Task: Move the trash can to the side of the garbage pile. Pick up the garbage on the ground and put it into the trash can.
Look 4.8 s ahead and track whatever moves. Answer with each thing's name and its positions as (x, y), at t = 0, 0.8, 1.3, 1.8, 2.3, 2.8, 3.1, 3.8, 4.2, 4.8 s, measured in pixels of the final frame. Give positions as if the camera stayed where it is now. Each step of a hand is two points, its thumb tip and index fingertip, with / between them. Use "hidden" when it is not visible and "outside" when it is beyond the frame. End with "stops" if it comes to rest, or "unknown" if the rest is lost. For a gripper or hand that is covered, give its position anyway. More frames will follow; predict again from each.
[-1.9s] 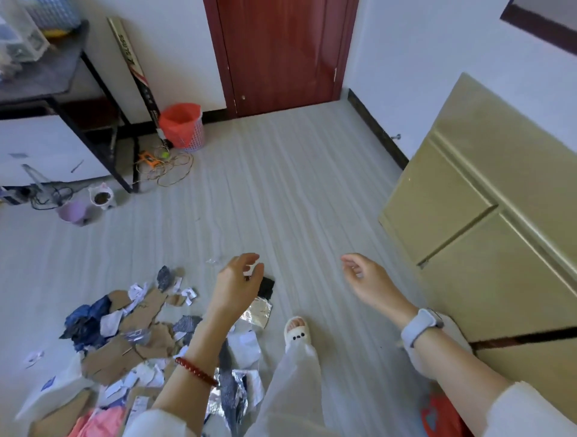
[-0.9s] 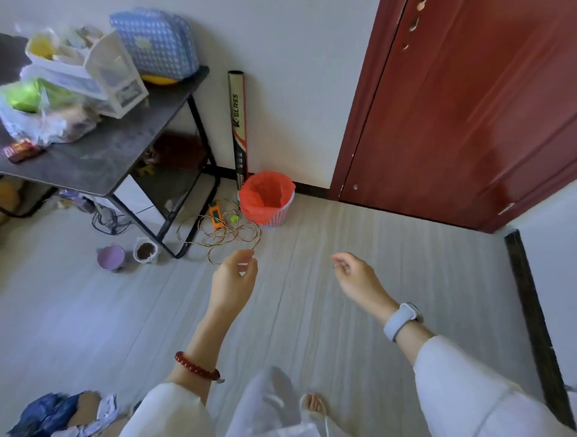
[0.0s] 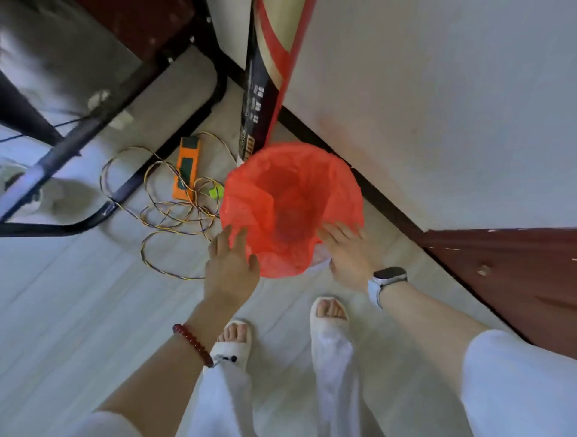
white trash basket with red liner: (291, 209) (297, 217) (227, 320) outside outside outside outside outside outside outside
left hand: (249, 256)/(242, 226) (245, 226)/(228, 206) (108, 376)/(90, 351) unknown
right hand: (337, 262)/(319, 230) (344, 194)/(350, 167) (283, 265)/(267, 231) outside unknown

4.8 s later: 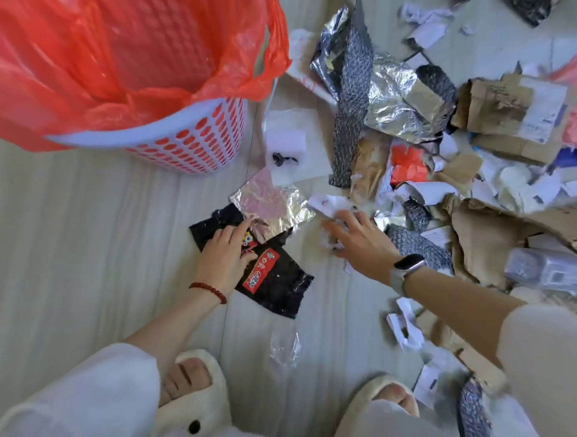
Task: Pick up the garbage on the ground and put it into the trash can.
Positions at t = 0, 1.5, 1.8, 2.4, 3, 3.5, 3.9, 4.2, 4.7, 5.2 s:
black snack wrapper with red label: (255, 261) outside (108, 82) (136, 42) (159, 79) stops
crumpled white paper scraps: (332, 216) outside hidden hidden hidden hidden hidden hidden hidden hidden
bunch of gray bubble wrap and colorful wrapper: (415, 245) (415, 245) (415, 245) (415, 245) (415, 245) (415, 245) (415, 245) (391, 264) (468, 298) (500, 336)
small dark bubble wrap scrap: hidden (354, 245) (354, 245) (354, 245) (354, 245) (354, 245) (354, 245) (356, 242) (377, 281) hidden
folded white paper strip: (406, 324) (406, 324) (406, 324) (406, 324) (406, 324) (406, 324) (406, 324) (406, 324) (406, 324) (393, 341)
left hand: (257, 253)/(246, 217) outside outside outside outside (310, 139)/(337, 122) (317, 245)/(321, 211) (336, 281)/(357, 253) (358, 281)/(378, 285) (395, 326)/(394, 330)
right hand: (345, 262)/(333, 230) outside outside (201, 60)/(205, 45) (237, 82)/(231, 55) (348, 157)/(338, 148) (373, 264)/(390, 223) (394, 275)/(385, 247) (462, 308)/(463, 273) (474, 341)/(486, 315)

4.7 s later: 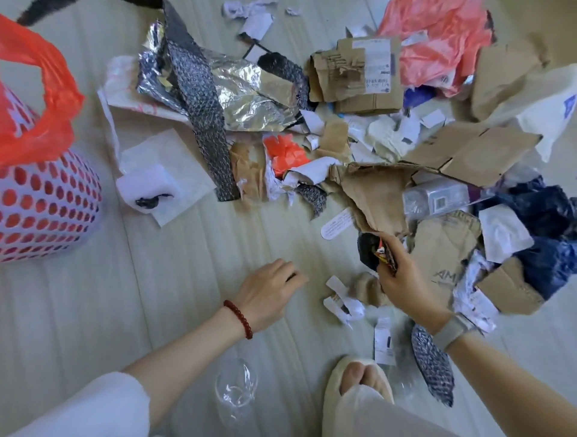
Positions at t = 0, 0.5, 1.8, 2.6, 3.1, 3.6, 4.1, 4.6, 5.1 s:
bunch of gray bubble wrap and colorful wrapper: (377, 252) (422, 272) hidden outside stops
folded white paper strip: (343, 302) (340, 318) outside hidden hidden hidden hidden hidden hidden
long dark bubble wrap strip: (200, 104) (200, 104) (200, 104) (200, 104) (200, 104) (200, 104) (193, 104) (239, 122) (223, 113)
bunch of white and brown paper scraps: (255, 171) (255, 171) (255, 171) (255, 171) (255, 171) (262, 183) (299, 188) (298, 189) (315, 184)
left hand: (278, 281)/(300, 277) (335, 304)/(337, 307) outside outside (127, 153)/(149, 120) (205, 187)/(212, 166) (242, 195)/(235, 134) (225, 206)/(248, 185) (211, 196)/(220, 192)
right hand: (379, 261)/(366, 230) (399, 286)/(401, 257) unknown

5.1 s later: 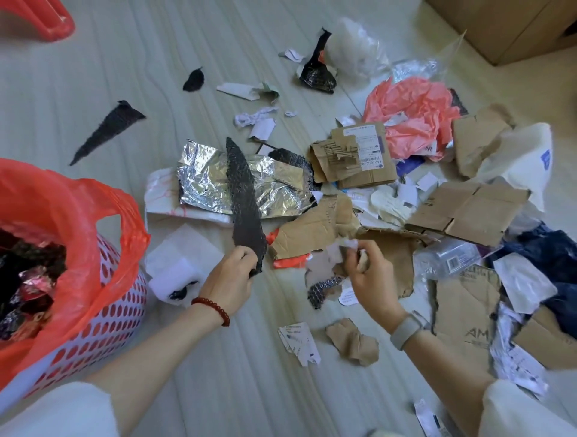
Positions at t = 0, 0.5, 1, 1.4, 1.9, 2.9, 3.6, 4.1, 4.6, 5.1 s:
long dark bubble wrap strip: (244, 205) (261, 199) outside outside hidden hidden hidden hidden hidden hidden
bunch of white and brown paper scraps: (334, 261) (337, 197) (67, 37) outside hidden hidden hidden hidden hidden hidden
white printed paper piece: (299, 343) (299, 343) (299, 343) (299, 343) (299, 343) (289, 326) (272, 297) (281, 272) (291, 270) (270, 252)
small crumpled brown cardboard scrap: (352, 341) (352, 341) (352, 341) (352, 341) (352, 341) (341, 327) (323, 295) hidden hidden hidden
green-striped tape scrap: hidden (332, 256) (332, 256) (332, 256) (332, 256) (332, 256) (332, 256) (319, 293) (329, 293) (337, 274)
small red plastic scrap: (286, 257) (286, 257) (286, 257) (286, 257) (286, 257) (286, 257) (286, 257) (292, 262) (302, 271) (280, 248)
flat torn cardboard piece: (309, 230) (309, 230) (309, 230) (309, 230) (309, 230) (309, 230) (309, 230) (309, 230) (316, 242) (299, 223)
left hand: (240, 282)/(248, 277) (242, 202)/(247, 196) outside outside outside (284, 334)/(279, 327) (261, 301)/(266, 300) (281, 273)/(273, 278) (284, 264)/(291, 241) (278, 256)/(277, 255)
right hand: (346, 247)/(347, 252) (354, 182)/(348, 185) outside outside (30, 160)/(4, 149) (337, 330)/(340, 320) (325, 289)/(320, 263) (337, 299)/(330, 286) (348, 305)/(343, 298) (349, 282)/(343, 278)

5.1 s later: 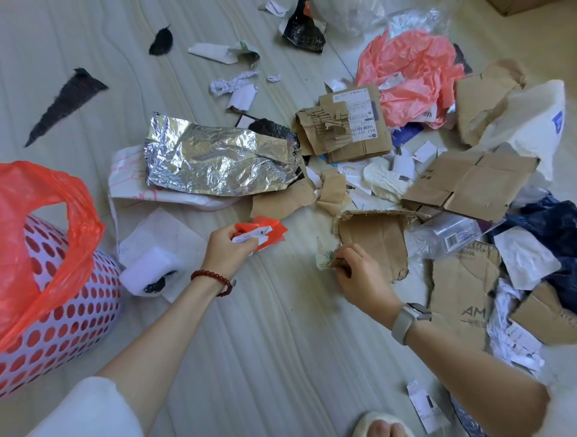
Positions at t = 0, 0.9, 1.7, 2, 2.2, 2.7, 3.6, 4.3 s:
white printed paper piece: (252, 236) outside hidden hidden hidden hidden hidden hidden
white oval label: (350, 280) (350, 280) (350, 280) (350, 280) (355, 293) (367, 329) (374, 352) (378, 385)
dark oval bubble wrap piece: (491, 430) (491, 430) (491, 430) (491, 430) (491, 430) (424, 391) outside outside
white rectangular tag: (426, 407) (426, 407) (426, 407) (426, 407) (426, 407) (404, 429) outside outside
left hand: (262, 240)/(261, 238) outside (301, 282)/(310, 263) (348, 315)/(363, 280) (353, 315)/(359, 277) (340, 343)/(359, 327) (365, 346)/(358, 346) (359, 381)/(386, 378)
right hand: (340, 265)/(333, 260) outside (384, 259)/(368, 250) (437, 385)/(431, 352) (408, 407)/(408, 354) (413, 411)/(400, 391) outside outside

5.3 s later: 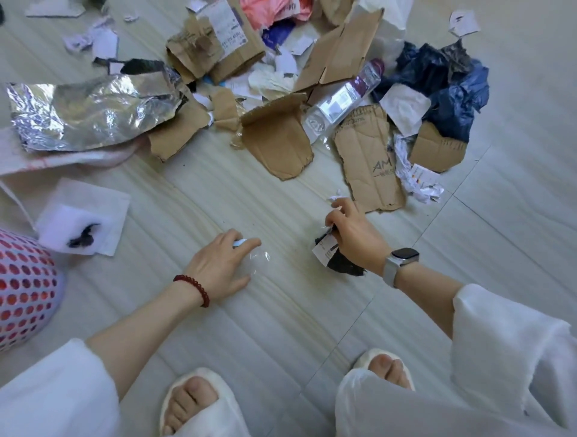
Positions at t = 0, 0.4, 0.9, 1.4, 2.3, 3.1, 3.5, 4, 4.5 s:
dark oval bubble wrap piece: (341, 257) (329, 250) (223, 170) outside outside hidden hidden hidden hidden
white rectangular tag: (325, 250) (318, 243) (185, 136) outside outside outside outside outside hidden
clear plastic cup piece: (255, 261) (234, 230) (71, 67) outside hidden hidden hidden hidden hidden
white foam block with black mark: (72, 231) (72, 231) (72, 231) (72, 231) hidden (63, 150) outside outside hidden
silver foil bag: (92, 112) (92, 112) (92, 112) (92, 112) (92, 112) (104, 120) (154, 156) outside outside
left hand: (250, 278)/(258, 246) (240, 243)/(233, 205) (105, 91)/(34, 16) outside (85, 217)/(79, 188) (69, 155)/(32, 122) outside outside unknown
right hand: (333, 229)/(329, 222) (327, 223)/(322, 217) (175, 90)/(162, 77) outside (176, 123)/(161, 118) (152, 122)/(129, 110) (190, 169)/(170, 152) outside outside

